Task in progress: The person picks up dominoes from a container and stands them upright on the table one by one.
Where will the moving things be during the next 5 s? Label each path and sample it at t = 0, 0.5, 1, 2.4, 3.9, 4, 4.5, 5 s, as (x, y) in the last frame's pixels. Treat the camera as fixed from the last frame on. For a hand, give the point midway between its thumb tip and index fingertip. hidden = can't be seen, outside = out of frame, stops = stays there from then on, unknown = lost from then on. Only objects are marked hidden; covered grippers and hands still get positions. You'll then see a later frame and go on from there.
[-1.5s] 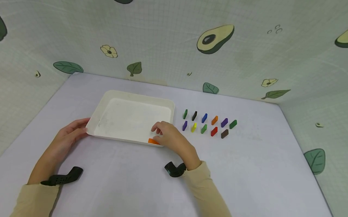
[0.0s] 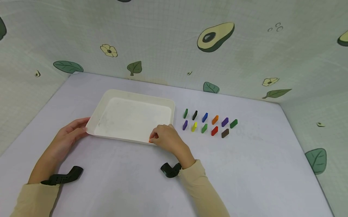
orange domino: (151, 140) hidden hidden (169, 134) (211, 118) (216, 118) (234, 121) (238, 132)
right hand: (150, 142) (151, 141) (155, 136) (169, 133) (215, 118) (220, 118) (240, 119) (246, 129)

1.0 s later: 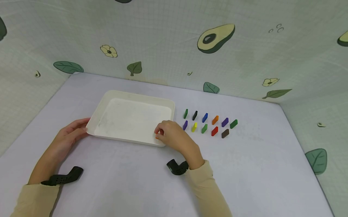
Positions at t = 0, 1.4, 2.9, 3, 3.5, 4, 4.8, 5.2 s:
orange domino: hidden (169, 135) (211, 119) (216, 119) (234, 122) (238, 133) (235, 136) (235, 136)
right hand: (156, 137) (170, 134) (215, 119) (221, 119) (240, 120) (246, 129) (243, 133) (241, 134)

